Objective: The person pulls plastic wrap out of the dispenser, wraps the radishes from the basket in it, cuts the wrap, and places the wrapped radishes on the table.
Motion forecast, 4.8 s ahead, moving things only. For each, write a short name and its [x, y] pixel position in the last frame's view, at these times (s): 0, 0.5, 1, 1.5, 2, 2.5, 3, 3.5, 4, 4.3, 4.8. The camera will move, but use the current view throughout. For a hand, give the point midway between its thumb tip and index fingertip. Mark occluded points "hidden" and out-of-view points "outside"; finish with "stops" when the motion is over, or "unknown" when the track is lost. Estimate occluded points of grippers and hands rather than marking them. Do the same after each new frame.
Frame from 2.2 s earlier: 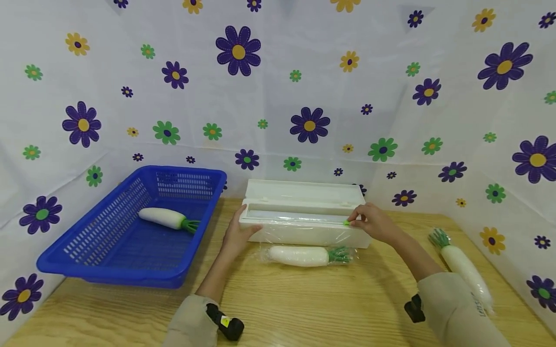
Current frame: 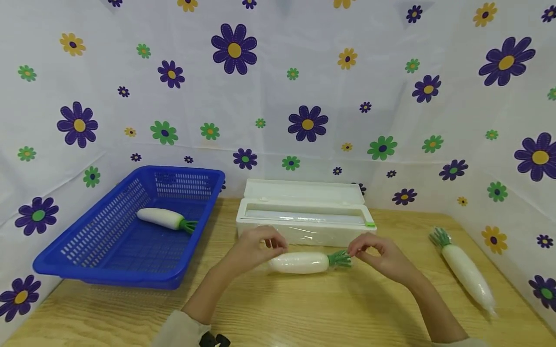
left hand: [286, 242] [286, 256] [283, 249] [285, 265] [287, 262] [281, 253] [281, 258] [273, 265] [273, 269] [274, 267] [269, 262]
right hand: [354, 248] [332, 256] [333, 252] [337, 264] [339, 263] [340, 257] [343, 254] [348, 257] [356, 257] [356, 253] [353, 257]

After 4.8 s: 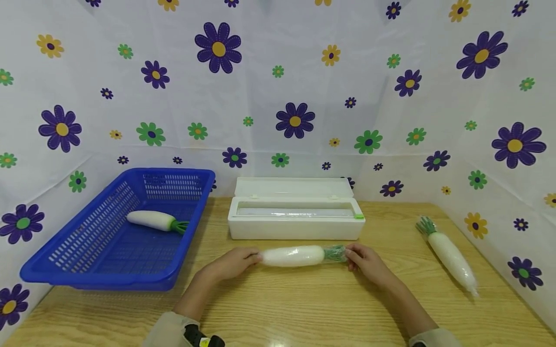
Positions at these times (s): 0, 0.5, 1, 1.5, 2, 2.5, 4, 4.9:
left hand: [261, 258] [266, 257] [265, 265] [259, 261] [265, 264] [267, 268] [261, 260] [260, 260]

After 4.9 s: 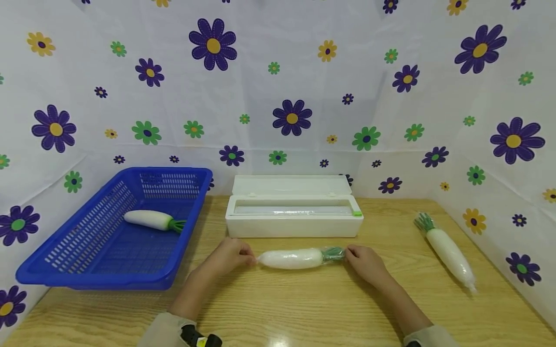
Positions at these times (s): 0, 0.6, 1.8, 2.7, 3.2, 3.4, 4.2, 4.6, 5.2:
white radish with green leaves: [299, 258] [298, 256] [301, 267] [377, 268] [415, 253] [419, 253] [424, 253] stops
left hand: [258, 259] [254, 255] [286, 267] [369, 272] [411, 261] [417, 260] [421, 264] [385, 237] [263, 198]
right hand: [346, 252] [345, 251] [344, 253] [384, 262] [419, 246] [424, 246] [428, 243] [413, 232] [365, 211]

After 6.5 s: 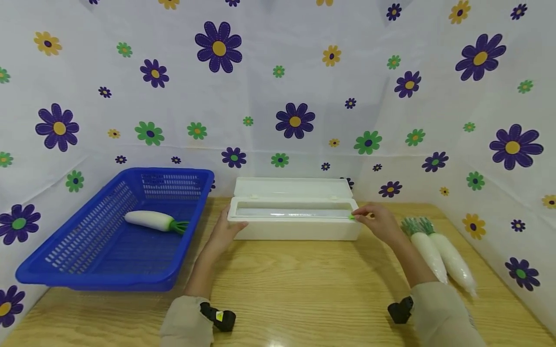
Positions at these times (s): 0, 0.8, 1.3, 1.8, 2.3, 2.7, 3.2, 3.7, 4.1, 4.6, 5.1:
green slide cutter: [352, 217] [296, 216] [261, 215] [234, 216] stops
left hand: [242, 211] [241, 211] [241, 211] [241, 211] [243, 211] [243, 209] [250, 211] [250, 212] [251, 212] [253, 212] [254, 207]
right hand: [354, 214] [299, 215] [264, 215] [241, 214] [256, 211] [310, 209] [343, 214] [340, 213] [341, 213] [345, 206] [344, 200]

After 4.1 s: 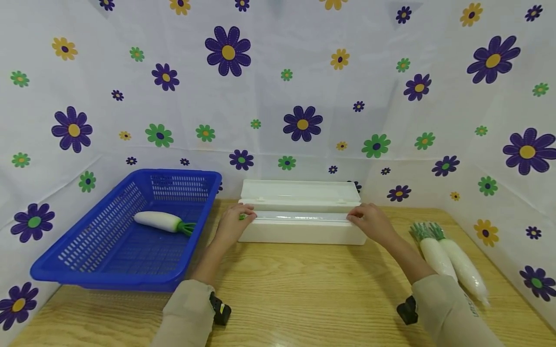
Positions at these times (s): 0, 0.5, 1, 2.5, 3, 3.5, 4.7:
left hand: [258, 214] [259, 214] [261, 209] [257, 205] [256, 203] [256, 208] [253, 193]
right hand: [348, 217] [352, 209] [352, 203] [351, 207] [354, 206] [355, 207] [358, 196]

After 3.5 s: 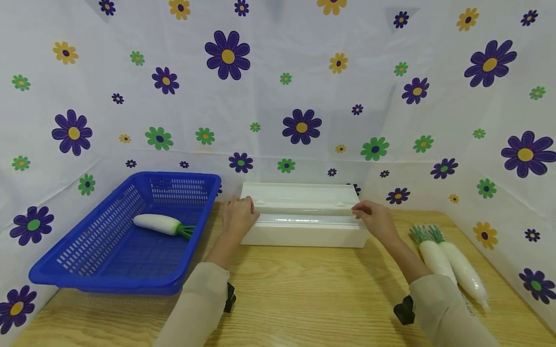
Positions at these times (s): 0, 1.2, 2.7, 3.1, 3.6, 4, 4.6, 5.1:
clear plastic wrap sheet: [303, 214] [303, 209] [305, 193] [306, 189] [306, 183] [306, 178] [307, 171] [307, 167]
left hand: [255, 211] [253, 196] [248, 163] [249, 155] [246, 145] [245, 135] [243, 124] [242, 115]
right hand: [354, 210] [358, 199] [368, 169] [373, 160] [375, 149] [379, 139] [384, 126] [386, 117]

